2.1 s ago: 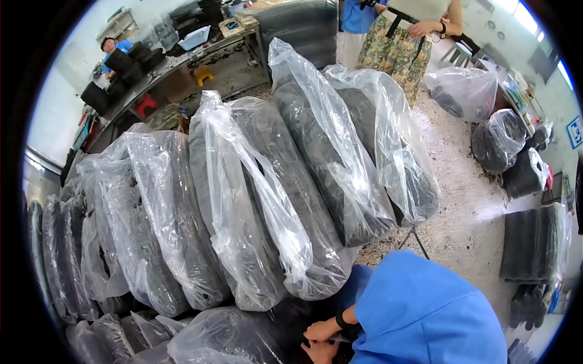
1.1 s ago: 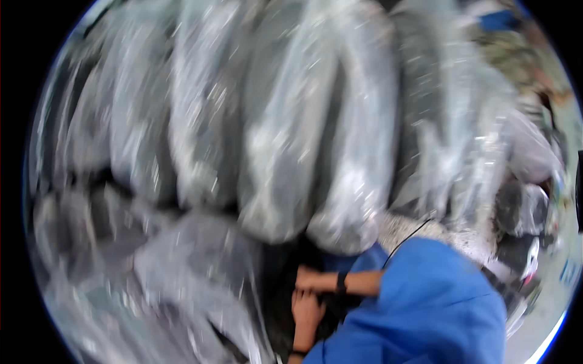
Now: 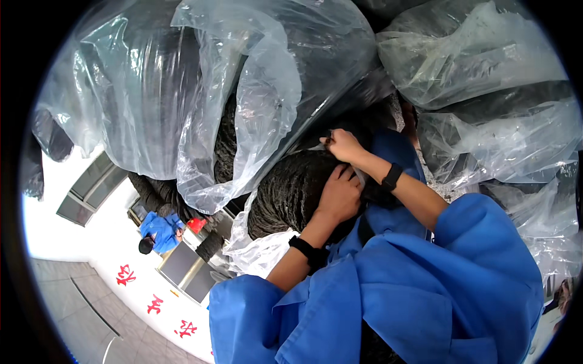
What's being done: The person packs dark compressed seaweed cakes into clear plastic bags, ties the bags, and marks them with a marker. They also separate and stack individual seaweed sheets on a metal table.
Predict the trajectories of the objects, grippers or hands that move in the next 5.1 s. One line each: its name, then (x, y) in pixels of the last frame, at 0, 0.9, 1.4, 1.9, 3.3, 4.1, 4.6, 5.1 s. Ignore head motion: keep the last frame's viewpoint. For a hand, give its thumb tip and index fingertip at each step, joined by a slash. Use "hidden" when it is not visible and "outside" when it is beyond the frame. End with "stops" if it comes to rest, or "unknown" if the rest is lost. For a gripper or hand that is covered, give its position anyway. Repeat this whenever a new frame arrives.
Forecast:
large clear plastic bag of seaweed cakes: (296, 193) (296, 187) (280, 205) (263, 218) (277, 192) (263, 198) (277, 218) (263, 225)
left hand: (356, 194)/(358, 182) (331, 163)/(335, 151) (334, 181)/(336, 165) (313, 214)/(315, 193) (313, 229)/(324, 207) (304, 249)/(312, 233) (338, 205)/(342, 195) (351, 202)/(354, 191)
right hand: (326, 142)/(333, 145) (343, 161)/(345, 155) (315, 189)/(310, 176) (297, 211)/(293, 190) (253, 262)/(246, 250) (252, 251)/(265, 230) (272, 309)/(279, 302) (272, 277)/(291, 278)

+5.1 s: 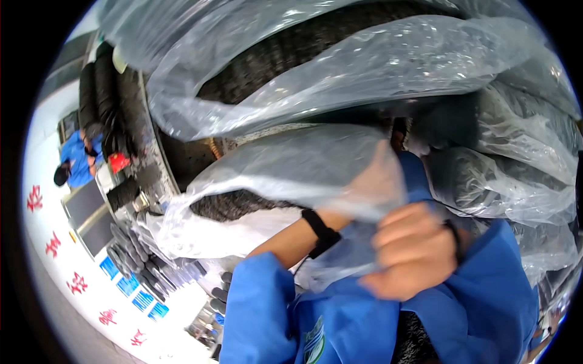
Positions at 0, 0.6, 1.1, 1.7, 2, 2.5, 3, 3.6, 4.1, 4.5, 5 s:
large clear plastic bag of seaweed cakes: (278, 187) (238, 228) (202, 219) (221, 217) (213, 226) (233, 204) (233, 194) (212, 177) (100, 121) stops
white marker pen: hidden hidden hidden hidden hidden hidden hidden (121, 30) (121, 30) (121, 30) (133, 15)
left hand: (382, 196)/(385, 186) (199, 246)/(189, 236) (184, 203)/(179, 208) (206, 280)/(205, 269) (190, 234)/(185, 233) (170, 211)/(164, 217) (175, 191)/(172, 187) (154, 162)/(159, 154) (134, 135)/(137, 128) (127, 113)/(130, 112) (128, 100)/(132, 99)
right hand: (367, 271)/(409, 269) (465, 178)/(486, 194) (210, 229)/(207, 224) (245, 239)/(238, 231) (227, 222)/(216, 207) (401, 186)/(422, 148) (254, 189)/(245, 177) (208, 170)/(208, 167) (107, 86)/(103, 85) (127, 33)/(123, 34) (137, 13)/(138, 10)

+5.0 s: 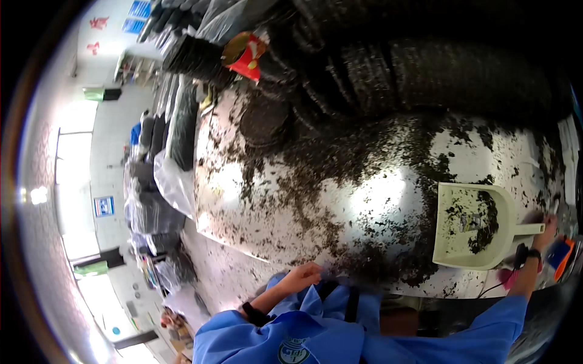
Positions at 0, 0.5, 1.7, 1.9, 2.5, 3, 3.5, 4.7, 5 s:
large clear plastic bag of seaweed cakes: outside outside (251, 330) (258, 330) (263, 329) (265, 330) stops
white marker pen: (552, 211) (310, 267) (222, 309) (228, 309) (229, 307) (231, 304) (233, 305) (243, 297) (244, 297)
small black marker cap: hidden (303, 263) (231, 339) (230, 340) (227, 339) hidden hidden hidden hidden
left hand: (320, 276)/(324, 270) (280, 290)/(267, 271) (229, 335)/(232, 335) (229, 337)/(231, 337) stops
right hand: (549, 215)/(552, 213) (334, 258)/(335, 258) (233, 312)/(235, 312) (239, 314)/(240, 315) (238, 312)/(239, 313) (240, 310)/(241, 311) (242, 312)/(243, 312) (252, 302)/(254, 302) (254, 302)/(255, 302)

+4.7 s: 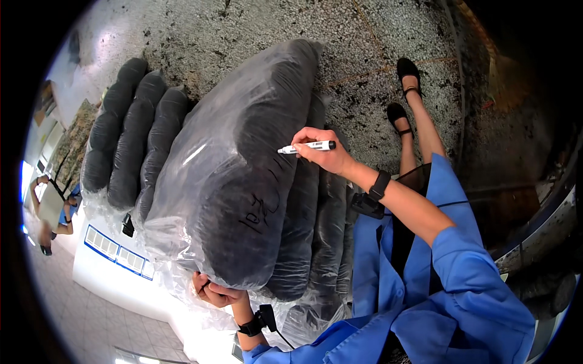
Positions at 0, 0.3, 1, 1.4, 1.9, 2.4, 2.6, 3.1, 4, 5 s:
large clear plastic bag of seaweed cakes: (237, 173) (238, 167) (237, 170) (237, 172) (194, 203) (175, 237) (182, 244) (160, 252) stops
white marker pen: (307, 147) (306, 146) (312, 162) (316, 156) (336, 96) outside (64, 72) (88, 169) (129, 220) (140, 215)
left hand: (210, 283)/(207, 275) (210, 282)/(207, 274) (211, 282)/(209, 275) (214, 281)/(210, 273) (236, 264)/(232, 265) (254, 269)/(250, 266) (247, 282)/(253, 278) (174, 280)/(185, 282) (144, 282)/(150, 273) (135, 298)/(143, 294)
right hand: (299, 148)/(297, 147) (299, 146)/(298, 146) (304, 160)/(303, 159) (307, 155)/(306, 153) (323, 97)/(328, 99) (117, 4)/outside (66, 85)/(74, 75) (91, 174)/(93, 170) (130, 222)/(131, 221) (142, 218)/(143, 217)

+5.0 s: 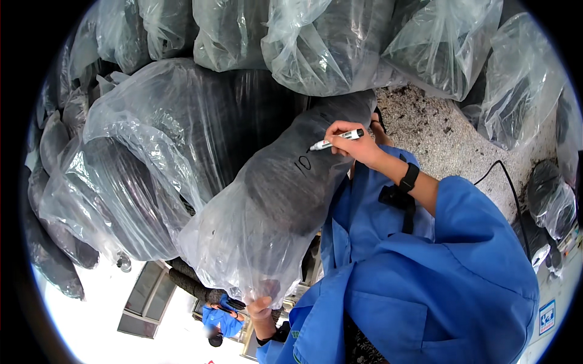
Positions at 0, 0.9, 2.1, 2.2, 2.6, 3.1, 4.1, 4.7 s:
large clear plastic bag of seaweed cakes: (269, 200) (271, 195) (267, 205) (267, 205) (264, 203) (264, 199) (255, 195) (255, 195)
white marker pen: (336, 139) (343, 145) (353, 128) (351, 128) (352, 130) (357, 121) (290, 267) (302, 312)
left hand: (267, 299)/(260, 285) (254, 297)/(240, 283) (242, 293)/(234, 285) (241, 293)/(233, 285) (240, 290)/(234, 284) (248, 276)/(244, 272) (283, 262)/(281, 262) (309, 309)/(303, 310)
right hand: (330, 140)/(328, 141) (336, 147)/(334, 148) (347, 126)/(344, 128) (346, 128)/(344, 130) (346, 132)/(345, 130) (350, 119)/(349, 120) (288, 270)/(287, 264) (300, 317)/(300, 314)

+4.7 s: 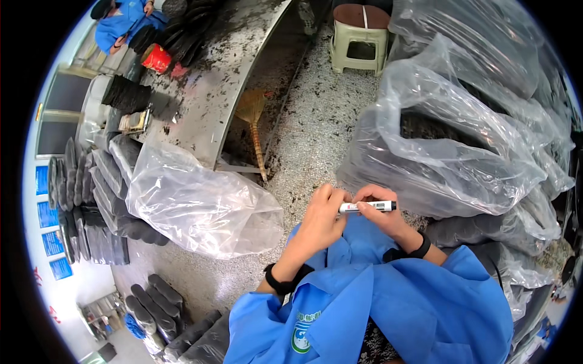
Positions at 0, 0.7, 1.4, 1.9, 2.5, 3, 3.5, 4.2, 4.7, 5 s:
white marker pen: (367, 207) (305, 124) (362, 91) (383, 83) (381, 70) (336, 6) outside outside stops
left hand: (346, 214)/(343, 201) (294, 98)/(294, 100) (380, 65)/(381, 72) (401, 59)/(400, 66) (390, 44)/(387, 50) outside/(333, 0) (242, 12)/(242, 14) outside (163, 10)/(166, 18) outside/(172, 7)
right hand: (357, 206)/(356, 202) (296, 112)/(300, 115) (361, 73)/(366, 85) (383, 70)/(387, 79) (376, 60)/(382, 65) (326, 3)/(331, 4) outside outside outside outside

